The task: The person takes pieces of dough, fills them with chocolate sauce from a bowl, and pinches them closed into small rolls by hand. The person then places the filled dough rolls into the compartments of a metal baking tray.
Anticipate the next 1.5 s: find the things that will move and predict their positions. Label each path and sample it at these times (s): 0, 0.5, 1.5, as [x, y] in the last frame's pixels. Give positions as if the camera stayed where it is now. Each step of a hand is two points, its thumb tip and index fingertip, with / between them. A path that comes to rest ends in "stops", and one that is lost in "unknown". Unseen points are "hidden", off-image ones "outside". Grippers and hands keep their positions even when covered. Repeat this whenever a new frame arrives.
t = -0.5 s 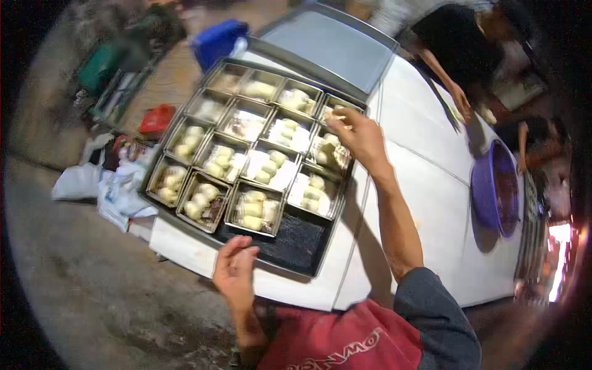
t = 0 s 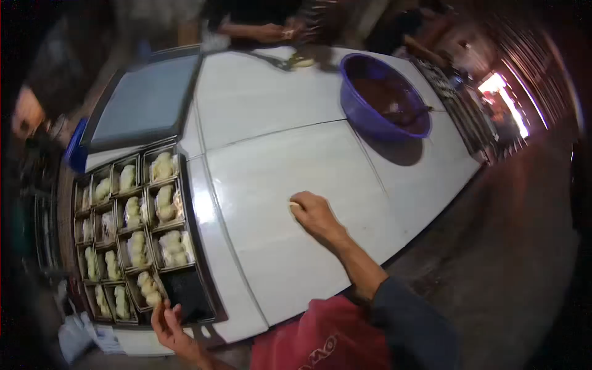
small pale dough piece: [294, 204] [361, 134] [288, 177]
left hand: [164, 310]/[157, 303] [239, 284]/[228, 273] [104, 323]/[97, 324]
right hand: [295, 205]/[294, 199] [330, 149]/[339, 132] [191, 256]/[198, 236]

